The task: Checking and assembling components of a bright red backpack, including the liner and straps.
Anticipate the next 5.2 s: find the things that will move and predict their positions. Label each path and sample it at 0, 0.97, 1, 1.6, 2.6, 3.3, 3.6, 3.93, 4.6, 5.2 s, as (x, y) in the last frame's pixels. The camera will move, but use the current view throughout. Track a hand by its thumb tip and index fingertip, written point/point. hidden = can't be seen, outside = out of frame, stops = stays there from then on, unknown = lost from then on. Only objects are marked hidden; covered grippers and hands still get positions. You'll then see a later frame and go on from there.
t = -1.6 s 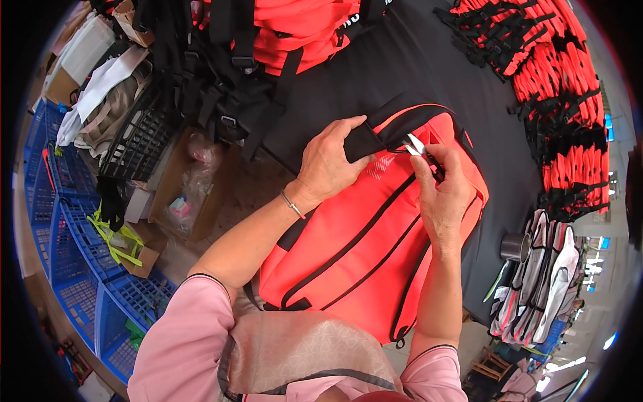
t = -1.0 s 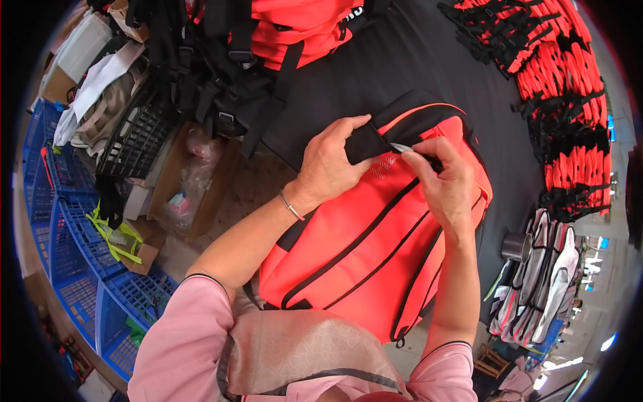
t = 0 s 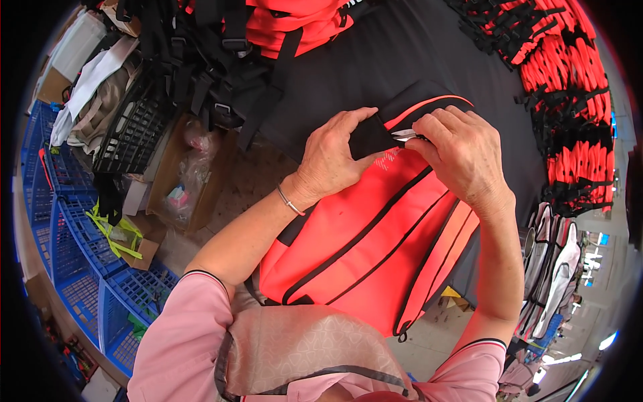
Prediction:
bright red backpack: (370, 223) (369, 222) (369, 222) (368, 222) (370, 230) (370, 238) (376, 231) (382, 230) (390, 214) (356, 178)
thread snips with orange cord: (410, 136) (411, 139) (410, 139) (419, 143) (436, 122) (444, 111) (441, 116) (437, 119) (508, 153) (501, 208)
green and white toothbrush: (499, 275) (499, 275) (499, 275) (499, 275) (499, 275) (499, 275) (499, 275) (499, 275) (499, 275) (515, 264)
left hand: (380, 154)/(374, 110) (380, 157)/(374, 113) (380, 159)/(375, 114) (381, 158)/(377, 113) (338, 178)/(331, 152) (300, 247)/(295, 221) (295, 246)/(290, 218) (324, 199)/(316, 156) (347, 132)/(345, 106) (335, 81)/(338, 64)
right hand: (415, 139)/(429, 131) (419, 145)/(430, 131) (418, 146)/(429, 131) (426, 154)/(437, 144) (418, 111)/(437, 121) (429, 102)/(435, 104) (427, 104)/(433, 111) (423, 110)/(431, 112) (500, 135)/(497, 136) (496, 257)/(501, 260)

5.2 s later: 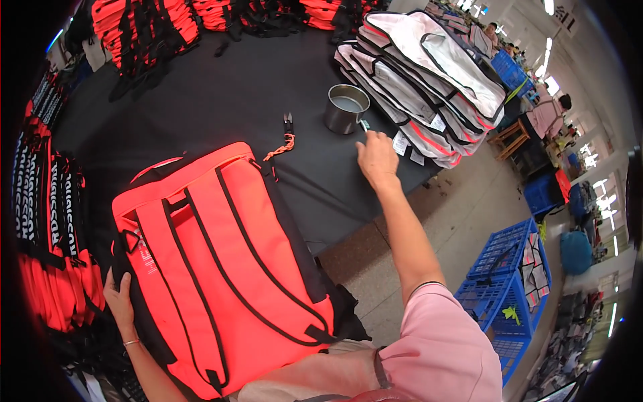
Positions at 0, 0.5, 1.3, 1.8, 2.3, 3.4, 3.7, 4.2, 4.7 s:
bright red backpack: (223, 266) (215, 266) (222, 269) (221, 270) (203, 284) (207, 293) stops
green and white toothbrush: (366, 130) (387, 97) (367, 103) hidden hidden (219, 230) (226, 230) (256, 234) (225, 226)
left hand: (125, 274)/(117, 261) (128, 271)/(119, 259) (183, 381)/(157, 362) (201, 362)/(164, 351) (120, 329)/(105, 305) (243, 281)/(233, 250) (244, 282)/(233, 250) (240, 279)/(232, 250) (235, 258)/(227, 227)
right hand: (359, 144)/(367, 137) (394, 105)/(395, 104) (380, 96)/(380, 96) (399, 106)/(396, 101) (383, 129)/(384, 126) (264, 215)/(264, 212) (277, 214)/(277, 213) (313, 221)/(310, 221) (264, 215)/(264, 213)

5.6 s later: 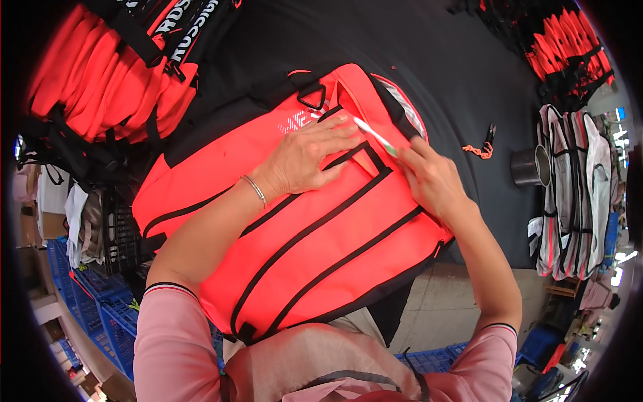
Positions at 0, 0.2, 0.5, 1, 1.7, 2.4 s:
green and white toothbrush: (382, 142) (372, 119) (395, 149) (371, 116) (412, 174) (447, 221)
right hand: (405, 160)/(403, 154) (398, 144)/(399, 142) (418, 172)/(416, 167) (397, 141)/(394, 136) (442, 203)/(442, 200) (474, 244)/(472, 237)

